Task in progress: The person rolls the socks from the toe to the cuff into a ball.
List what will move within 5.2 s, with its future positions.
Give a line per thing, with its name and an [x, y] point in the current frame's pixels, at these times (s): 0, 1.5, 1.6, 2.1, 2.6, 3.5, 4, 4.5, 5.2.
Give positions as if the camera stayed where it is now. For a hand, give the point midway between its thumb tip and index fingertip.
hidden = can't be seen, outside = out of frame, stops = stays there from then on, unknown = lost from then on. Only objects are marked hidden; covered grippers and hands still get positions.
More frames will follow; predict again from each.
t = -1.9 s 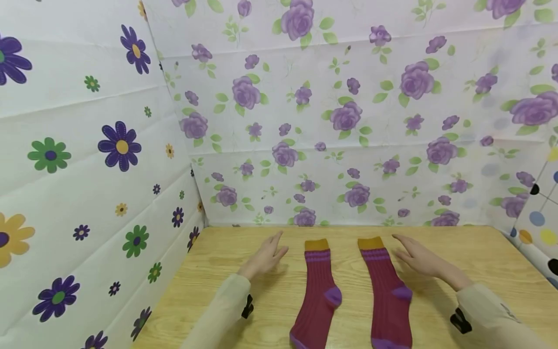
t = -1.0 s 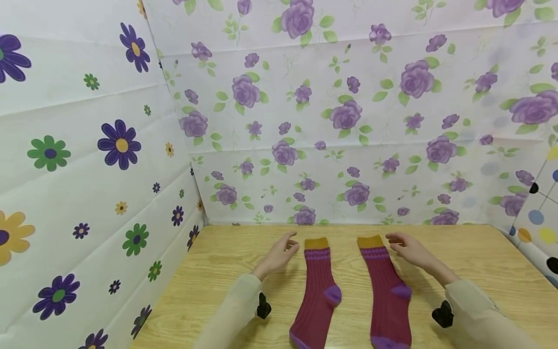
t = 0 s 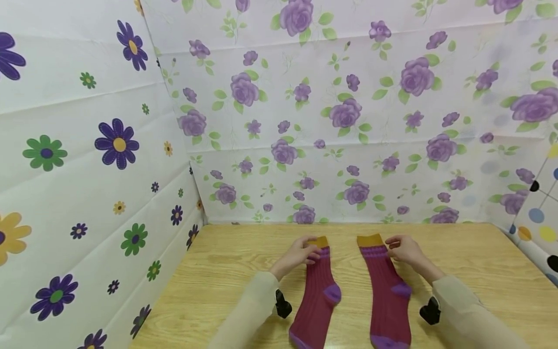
maroon sock with mustard cuff: [387, 291] [387, 286] [386, 285] [381, 284] [378, 281] [366, 276] [360, 272] [351, 273] [339, 275]
left hand: [314, 240] [349, 260] [350, 260] [354, 262] [367, 279] [360, 295] [348, 297] [335, 298] [317, 303]
right hand: [380, 246] [371, 240] [370, 238] [366, 235] [363, 229] [363, 225] [359, 226] [352, 229] [343, 229]

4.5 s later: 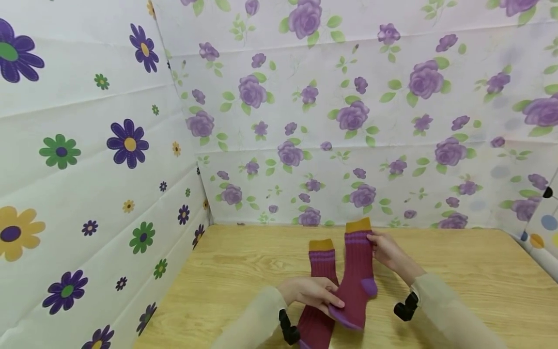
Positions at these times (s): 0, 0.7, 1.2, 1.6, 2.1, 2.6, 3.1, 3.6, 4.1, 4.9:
maroon sock with mustard cuff: [357, 276] [344, 278] [334, 282] [327, 288] [324, 290] [322, 292] [323, 292] [324, 293] [322, 293] [325, 287]
left hand: [340, 301] [322, 306] [308, 317] [296, 323] [290, 329] [287, 335] [291, 333] [294, 329] [298, 329] [303, 335]
right hand: [358, 232] [349, 232] [338, 235] [329, 238] [322, 242] [323, 245] [326, 243] [322, 254] [320, 277] [318, 321]

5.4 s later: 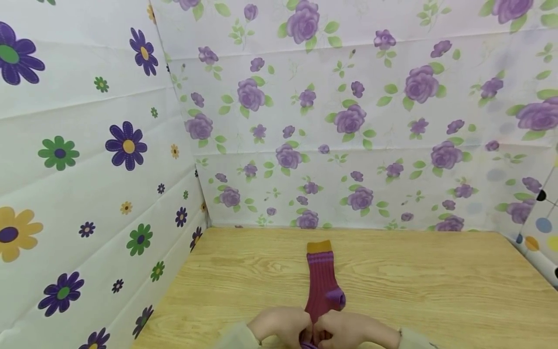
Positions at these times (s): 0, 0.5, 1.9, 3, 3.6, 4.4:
left hand: [300, 344] [305, 335] [305, 337] [307, 327] [307, 323] [308, 330]

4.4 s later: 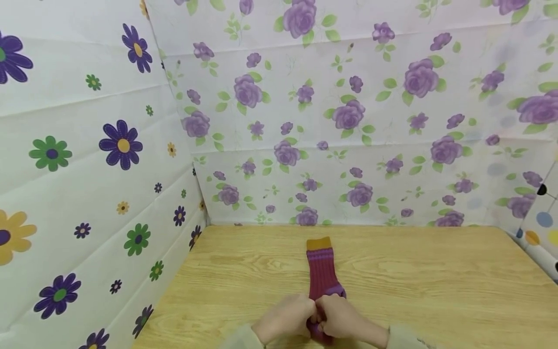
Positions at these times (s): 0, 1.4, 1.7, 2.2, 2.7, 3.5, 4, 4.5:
left hand: [308, 328] [311, 318] [310, 314] [309, 313] [309, 310] [315, 319] [315, 313] [314, 311]

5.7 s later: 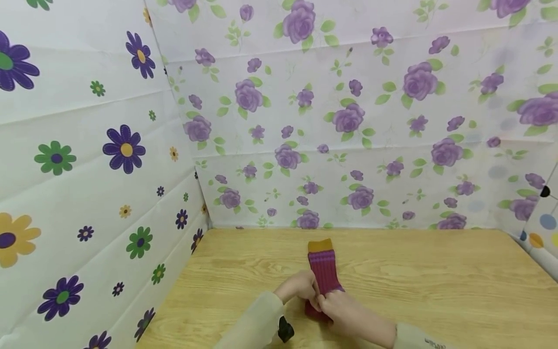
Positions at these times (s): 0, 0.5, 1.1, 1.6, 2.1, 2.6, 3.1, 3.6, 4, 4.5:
left hand: [313, 299] [315, 297] [319, 302] [317, 301] [319, 296] [319, 293] [320, 288] [316, 289] [322, 295] [324, 291]
right hand: [322, 310] [326, 304] [326, 300] [327, 299] [324, 296] [323, 297] [328, 294] [327, 292] stops

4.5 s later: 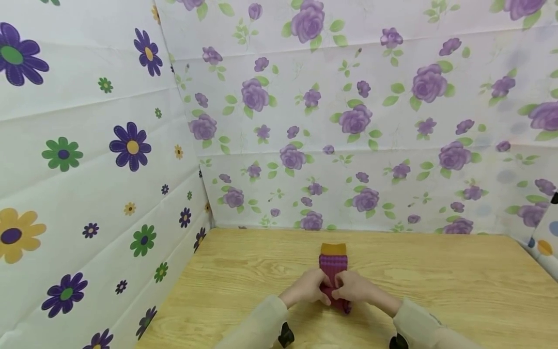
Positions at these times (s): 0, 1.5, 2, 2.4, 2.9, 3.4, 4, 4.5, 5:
left hand: [328, 294] [325, 290] [325, 289] [327, 288] [327, 282] [326, 280] [326, 278] [325, 272] [324, 267]
right hand: [332, 290] [332, 289] [335, 291] [337, 288] [340, 283] [335, 281] [335, 282] [337, 279] [338, 275]

